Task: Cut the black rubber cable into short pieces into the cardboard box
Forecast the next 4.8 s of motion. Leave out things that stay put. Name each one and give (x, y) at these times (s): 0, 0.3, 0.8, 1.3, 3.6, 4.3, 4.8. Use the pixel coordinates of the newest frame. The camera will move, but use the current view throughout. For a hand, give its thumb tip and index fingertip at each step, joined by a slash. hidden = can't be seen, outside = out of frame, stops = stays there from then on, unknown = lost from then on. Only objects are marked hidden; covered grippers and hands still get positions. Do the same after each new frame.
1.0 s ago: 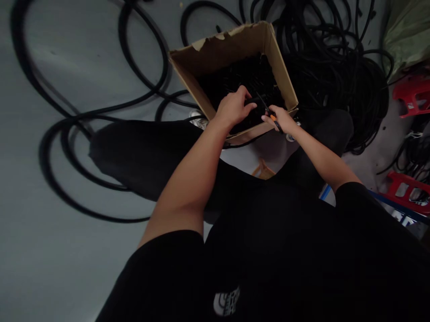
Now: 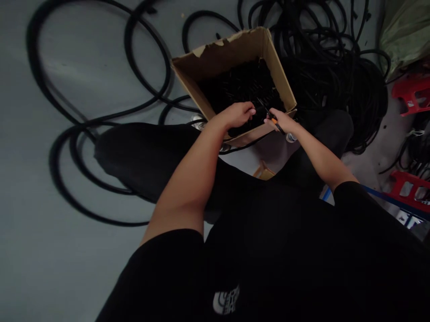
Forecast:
orange and black scissors: (271, 116) (269, 115) (266, 120) (270, 115) (358, 118) (365, 126) (326, 123)
long black rubber cable: (251, 112) (250, 114) (250, 128) (242, 124) (236, 126) (395, 68) (298, 89)
left hand: (253, 113)/(253, 116) (256, 113)/(251, 115) (260, 121)/(257, 127) (251, 108)/(249, 114) unknown
right hand: (259, 122)/(267, 120) (265, 121)/(268, 120) (268, 127)/(265, 124) (263, 123)/(267, 119) (347, 121)/(350, 106) (354, 109)/(359, 102) unknown

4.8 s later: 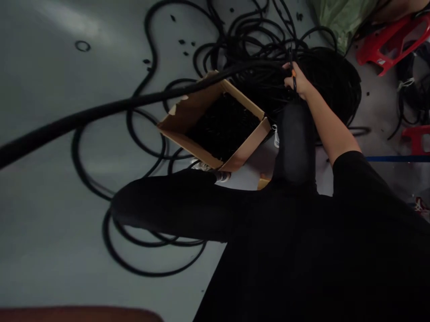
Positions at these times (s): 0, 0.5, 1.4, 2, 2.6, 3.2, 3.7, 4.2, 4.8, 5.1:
orange and black scissors: (286, 113) (253, 127) (240, 135) (241, 134) (240, 131) (240, 134) stops
long black rubber cable: (237, 98) (164, 157) (225, 137) (222, 136) (224, 136) (226, 136) (226, 137) (224, 136) (227, 138) (227, 140)

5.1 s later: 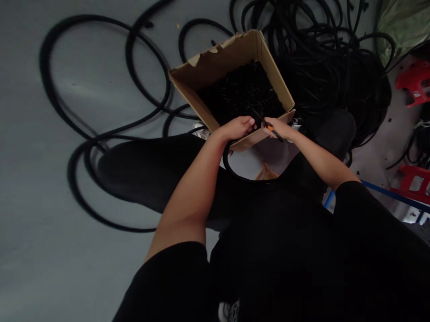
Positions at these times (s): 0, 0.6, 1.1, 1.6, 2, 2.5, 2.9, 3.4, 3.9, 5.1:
long black rubber cable: (250, 124) (245, 117) stops
left hand: (256, 119)/(254, 129) (253, 117)/(251, 115) (257, 118)/(251, 115) (256, 122)/(251, 116) (253, 123)/(253, 120) (250, 114)/(249, 116) (258, 122)/(255, 112) (256, 117)/(252, 111) stops
right hand: (263, 129)/(263, 128) (258, 128)/(263, 126) (252, 127)/(260, 126) (257, 129)/(262, 127) (254, 128)/(265, 127) (255, 128)/(264, 125) (255, 131)/(261, 126) (256, 127)/(262, 125) (251, 128)/(263, 126) (251, 129)/(258, 127)

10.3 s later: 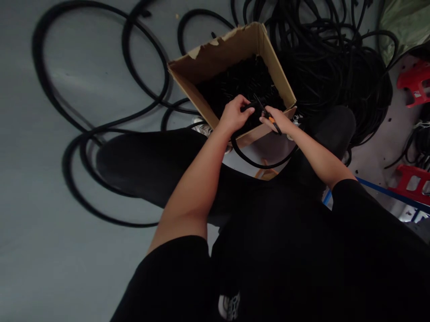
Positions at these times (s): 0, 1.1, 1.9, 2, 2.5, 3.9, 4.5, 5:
left hand: (257, 110)/(253, 104) (253, 107)/(252, 102) (256, 113)/(255, 112) (256, 110)/(253, 105) (253, 114)/(252, 112) (256, 108)/(252, 103) (262, 113)/(258, 102) (262, 101)/(255, 95)
right hand: (254, 118)/(264, 117) (256, 128)/(263, 123) (257, 122)/(261, 121) (258, 121)/(262, 121) (262, 124)/(266, 122) unknown

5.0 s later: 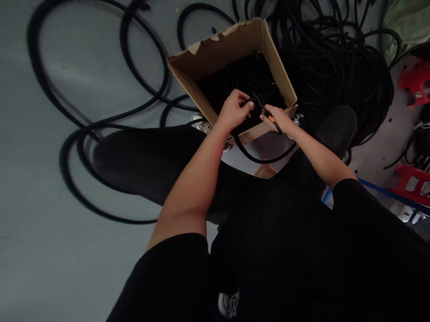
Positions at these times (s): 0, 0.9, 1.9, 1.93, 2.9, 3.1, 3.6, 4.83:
left hand: (263, 99)/(256, 93) (262, 106)/(256, 108) (259, 102)/(252, 97) stops

